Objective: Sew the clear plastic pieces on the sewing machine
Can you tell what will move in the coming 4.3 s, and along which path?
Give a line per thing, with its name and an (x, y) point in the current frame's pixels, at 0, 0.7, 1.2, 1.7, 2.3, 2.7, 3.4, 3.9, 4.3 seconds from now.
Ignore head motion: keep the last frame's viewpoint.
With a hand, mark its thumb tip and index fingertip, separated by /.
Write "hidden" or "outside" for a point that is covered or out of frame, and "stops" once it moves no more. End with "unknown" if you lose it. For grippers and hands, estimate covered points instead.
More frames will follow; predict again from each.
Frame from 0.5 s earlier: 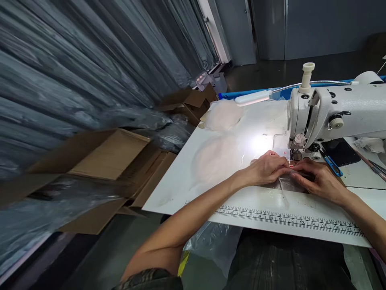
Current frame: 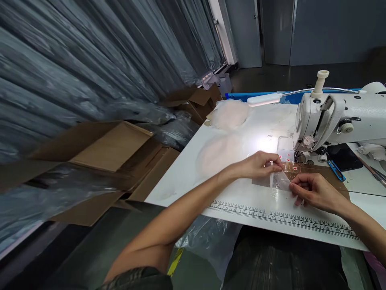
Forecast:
left hand: (282, 168)/(282, 170) (284, 175)/(283, 171) (289, 185)/(286, 182) (285, 182)/(283, 184) (287, 177)/(287, 177) (288, 174)/(285, 175) (288, 182)/(289, 180) (285, 178)/(284, 180) (284, 179)/(284, 180)
right hand: (287, 184)/(291, 193) (296, 172)/(290, 167) (300, 173)/(291, 165) (297, 172)/(290, 164) (302, 175)/(290, 170) (303, 178)/(292, 177) (304, 174)/(292, 169) (299, 176)/(289, 166) (297, 172)/(291, 164)

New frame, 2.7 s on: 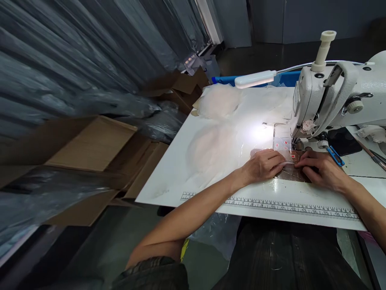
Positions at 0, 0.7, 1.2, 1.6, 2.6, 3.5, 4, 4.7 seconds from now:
left hand: (286, 163)/(283, 164) (286, 171)/(287, 168) (283, 167)/(282, 170) (282, 168)/(282, 169) (286, 169)/(287, 169) (285, 169)/(286, 170) (285, 170)/(287, 169) (287, 177)/(285, 156)
right hand: (301, 166)/(289, 166) (302, 162)/(289, 158) (297, 164)/(287, 154) (294, 161)/(288, 152) (301, 164)/(289, 158) (306, 162)/(294, 160) (301, 168)/(288, 167) (302, 169)/(289, 167)

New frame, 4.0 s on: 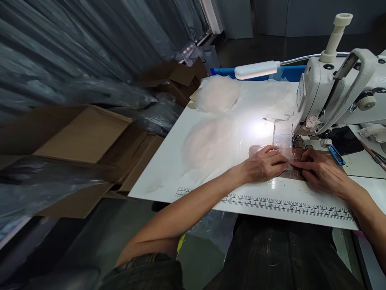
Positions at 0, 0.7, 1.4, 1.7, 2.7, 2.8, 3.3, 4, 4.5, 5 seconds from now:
clear plastic piece: (287, 164) (286, 163) (286, 162) (286, 163) (284, 158) (284, 158) (285, 150) stops
left hand: (285, 168)/(287, 167) (287, 176)/(285, 154) (288, 172)/(286, 153) (292, 164)/(286, 149) (285, 158)/(287, 148) (285, 158)/(287, 148) (288, 154)/(291, 143) stops
right hand: (302, 166)/(288, 165) (302, 167)/(289, 165) (302, 167)/(289, 165) (302, 166)/(287, 164) (300, 164)/(289, 161) (300, 165)/(288, 161) (301, 161)/(290, 155) stops

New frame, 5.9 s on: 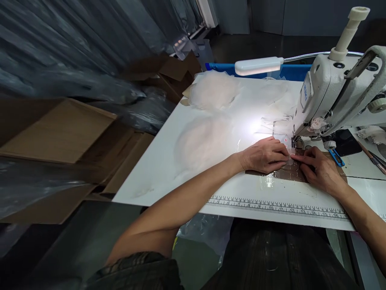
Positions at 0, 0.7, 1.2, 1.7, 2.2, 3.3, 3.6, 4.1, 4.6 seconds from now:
clear plastic piece: (286, 151) (287, 153) (285, 143) (285, 140) (283, 138) (282, 130) (283, 127) (283, 131) (282, 123)
left hand: (285, 161)/(286, 163) (286, 163)/(285, 165) (285, 167)/(282, 166) (283, 163)/(286, 162) (284, 162)/(288, 155) (286, 162)/(290, 143) (287, 158)/(291, 139) (284, 124)/(286, 125) (298, 100)/(296, 91)
right hand: (302, 163)/(290, 156) (302, 163)/(290, 156) (301, 162)/(290, 156) (299, 161)/(291, 152) (299, 160)/(292, 151) (311, 151)/(311, 156) (313, 158)/(308, 157) (306, 165)/(301, 158) (307, 166)/(300, 157)

